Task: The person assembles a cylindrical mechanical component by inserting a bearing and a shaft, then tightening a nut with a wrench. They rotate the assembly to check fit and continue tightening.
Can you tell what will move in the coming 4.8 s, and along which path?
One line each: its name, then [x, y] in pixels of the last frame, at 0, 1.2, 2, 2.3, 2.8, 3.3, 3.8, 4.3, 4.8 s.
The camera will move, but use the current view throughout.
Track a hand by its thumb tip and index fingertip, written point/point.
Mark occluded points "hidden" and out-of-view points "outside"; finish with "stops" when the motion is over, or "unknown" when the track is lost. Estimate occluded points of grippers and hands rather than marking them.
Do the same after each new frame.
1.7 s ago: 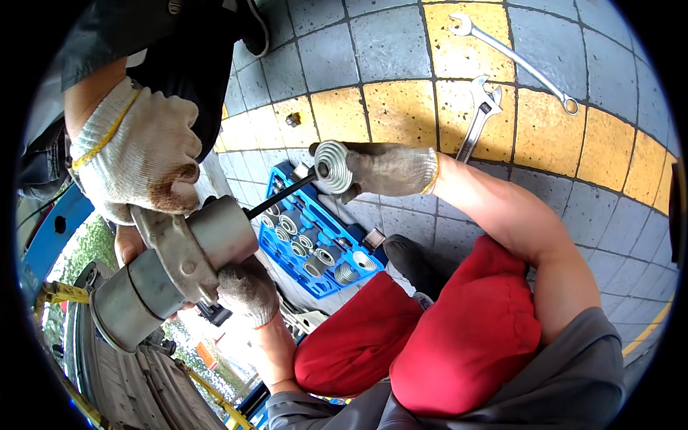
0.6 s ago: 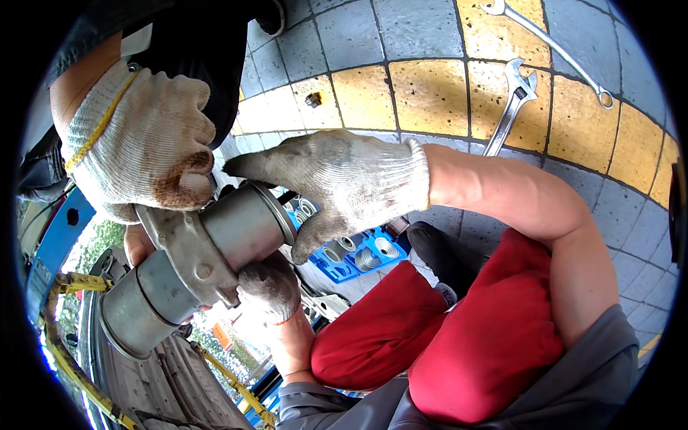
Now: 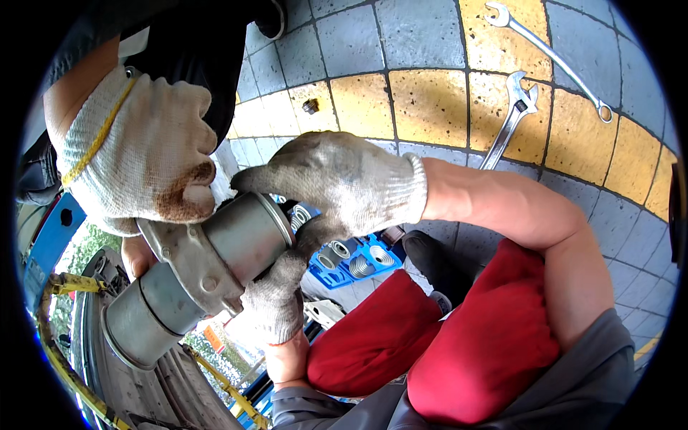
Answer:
cylindrical metal press assembly with cast arm and threaded rod: [196, 275] [206, 310] [198, 284] [195, 278] stops
stepped round metal disc: [276, 217] [285, 247] [268, 230] [264, 218] [263, 220] [268, 218] [269, 217] [265, 221] [262, 218]
dark nut with bearing collar: [311, 106] [311, 106] [337, 130] [370, 144] [344, 165] [346, 164] [351, 160] [349, 166] [347, 169]
left hand: [295, 249]/[242, 207] [283, 268]/[251, 227] [270, 232]/[264, 217] [294, 238]/[239, 209] [295, 238]/[244, 209] [297, 238]/[242, 204] [297, 233]/[256, 200] [293, 229]/[247, 198] [287, 240]/[249, 200]
right hand: [303, 240]/[249, 184] [300, 227]/[249, 197] [342, 139]/[330, 119] [388, 145]/[358, 128] [365, 160]/[334, 143] [368, 153]/[336, 143] [373, 152]/[342, 138] [362, 143]/[343, 152] [365, 163]/[344, 156]

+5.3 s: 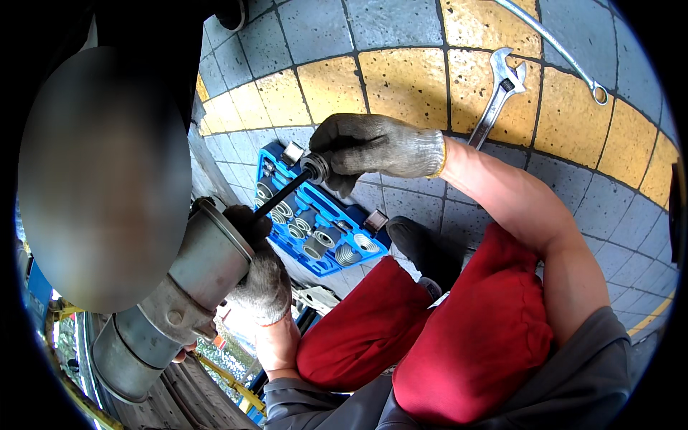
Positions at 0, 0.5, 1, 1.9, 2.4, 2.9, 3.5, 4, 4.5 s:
right hand: [331, 163]/[315, 156] [336, 173]/[320, 154] [339, 170]/[319, 151] [334, 162]/[316, 151] [331, 148]/[312, 154] [330, 138]/[322, 168] [330, 129]/[315, 151] [331, 142]/[309, 145] [325, 140]/[302, 137]

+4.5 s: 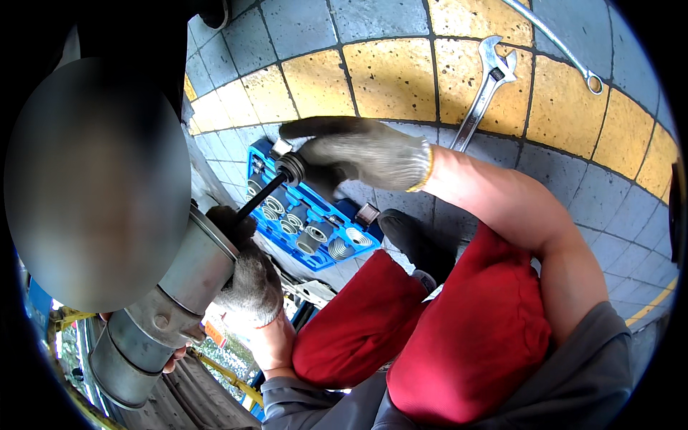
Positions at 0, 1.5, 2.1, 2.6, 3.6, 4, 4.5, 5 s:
cylindrical metal press assembly with cast arm and threaded rod: [163, 306] [154, 310] [156, 307] [150, 301] [154, 299] [167, 304] [160, 297] [154, 300]
stepped round metal disc: [215, 233] [203, 235] [203, 234] [199, 232] [203, 230] [208, 229] [214, 220] [232, 209]
dark nut with bearing collar: [290, 169] [273, 181] [270, 183] [267, 184] stops
left hand: [243, 248]/[206, 213] [236, 262]/[192, 224] [231, 258]/[187, 225] [228, 256]/[191, 220] [232, 249]/[194, 215] [235, 236]/[184, 207] [229, 234]/[198, 209] [209, 263]/[180, 231]
right hand: [310, 139]/[287, 136] [300, 151]/[282, 145] [295, 152]/[278, 149] [293, 141]/[274, 141] [285, 166]/[262, 158] [280, 152]/[268, 172] [273, 159]/[274, 191] [273, 163]/[272, 191]

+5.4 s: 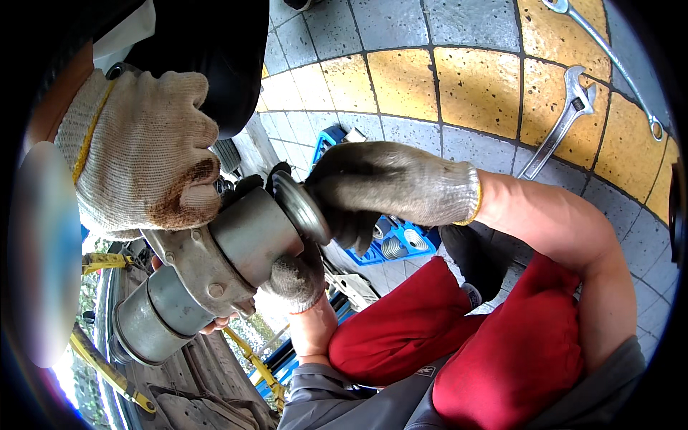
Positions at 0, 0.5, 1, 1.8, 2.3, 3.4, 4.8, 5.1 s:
cylindrical metal press assembly with cast arm and threaded rod: [202, 273] [207, 270] [200, 270] [196, 271] [195, 273] [195, 280] [196, 286] [195, 294]
stepped round metal disc: [301, 207] [287, 210] [280, 213] [277, 211] [274, 213] [268, 218] [267, 222] [265, 228]
dark nut with bearing collar: [338, 177] [324, 183] [309, 189] [331, 175] [327, 182] [314, 189] [307, 195] [306, 198]
left hand: [261, 246]/[243, 198] [346, 218]/[281, 164] [309, 212]/[272, 179] [296, 203]/[279, 183] [308, 222]/[256, 178] [294, 209]/[251, 177] [287, 212]/[245, 179] [285, 232]/[240, 187]
right hand: [332, 189]/[314, 196] [323, 208]/[295, 196] [333, 176]/[317, 190] [355, 164]/[326, 151] [349, 149]/[330, 154] [336, 154]/[320, 163] [335, 175]/[301, 167] [336, 184]/[303, 180]

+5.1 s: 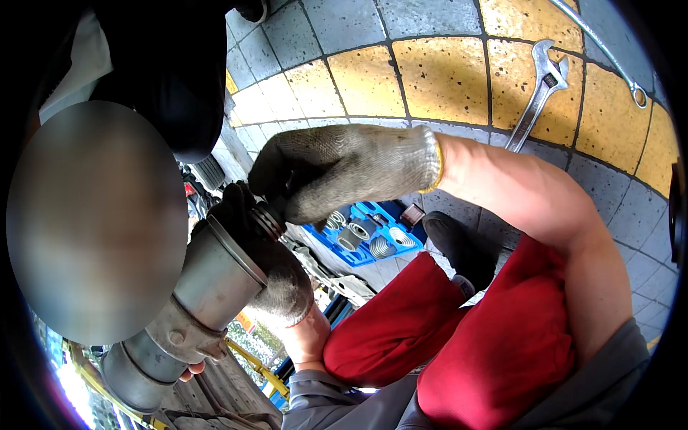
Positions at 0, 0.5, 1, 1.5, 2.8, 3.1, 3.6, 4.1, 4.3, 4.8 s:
cylindrical metal press assembly with cast arm and threaded rod: [183, 321] [182, 316] [185, 321] [175, 317] [171, 336] [176, 321] [180, 327] [180, 323] [186, 327] [180, 323]
stepped round metal disc: [239, 250] [241, 245] [240, 250] [233, 253] [219, 275] [237, 259] [246, 262] stops
dark nut with bearing collar: [268, 219] [269, 222] [268, 227] [262, 234] [254, 238] [251, 241] [256, 245] [258, 242] [258, 250] [255, 249]
left hand: [255, 254]/[212, 213] [254, 258]/[218, 207] [244, 249]/[217, 205] [249, 270]/[212, 211] [233, 219]/[239, 198] [247, 247]/[223, 198] [276, 277]/[221, 219] [261, 251]/[220, 216] [281, 275]/[222, 215] [272, 272]/[225, 220]
right hand: [295, 202]/[264, 202] [293, 201]/[264, 185] [289, 216]/[263, 208] [280, 211]/[278, 200] [273, 208]/[243, 183] [273, 219]/[252, 188] [292, 229]/[271, 197] [285, 240]/[268, 206] [279, 238]/[272, 216] [280, 242]/[261, 215]

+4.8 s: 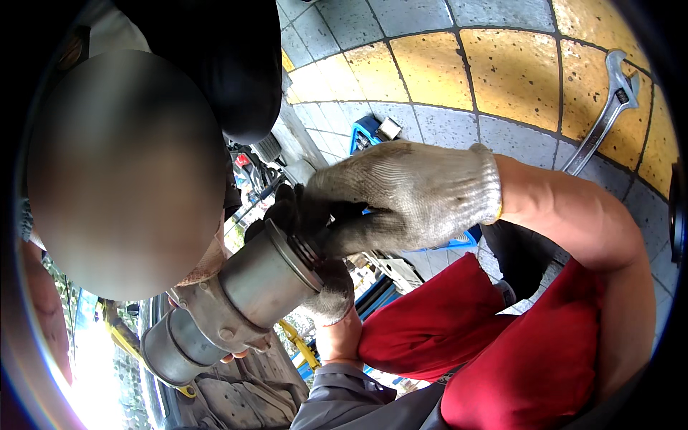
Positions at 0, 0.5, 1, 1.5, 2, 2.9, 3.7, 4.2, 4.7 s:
cylindrical metal press assembly with cast arm and threaded rod: [222, 311] [217, 312] [259, 299] [290, 237] [271, 149] [236, 75] [263, 87] [256, 80] [255, 84]
stepped round metal disc: [295, 255] [285, 256] [332, 233] [364, 186] [363, 181] [376, 142] [374, 147] [374, 144] [379, 152]
dark nut with bearing collar: [307, 248] [298, 249] [334, 229] hidden hidden hidden hidden hidden hidden
left hand: [323, 269]/[278, 208] [317, 251]/[285, 209] [379, 254]/[337, 210] [399, 215]/[369, 183] [364, 193]/[341, 157] [359, 181]/[337, 149] [361, 172]/[347, 152] [361, 170]/[346, 149] [357, 178]/[344, 157]
right hand: [335, 244]/[317, 212] [332, 254]/[304, 212] [344, 244]/[332, 213] [356, 222]/[335, 186] [347, 194]/[346, 144] [401, 130]/[395, 113] [388, 146]/[396, 126] [394, 143]/[384, 124] [397, 144]/[382, 122]

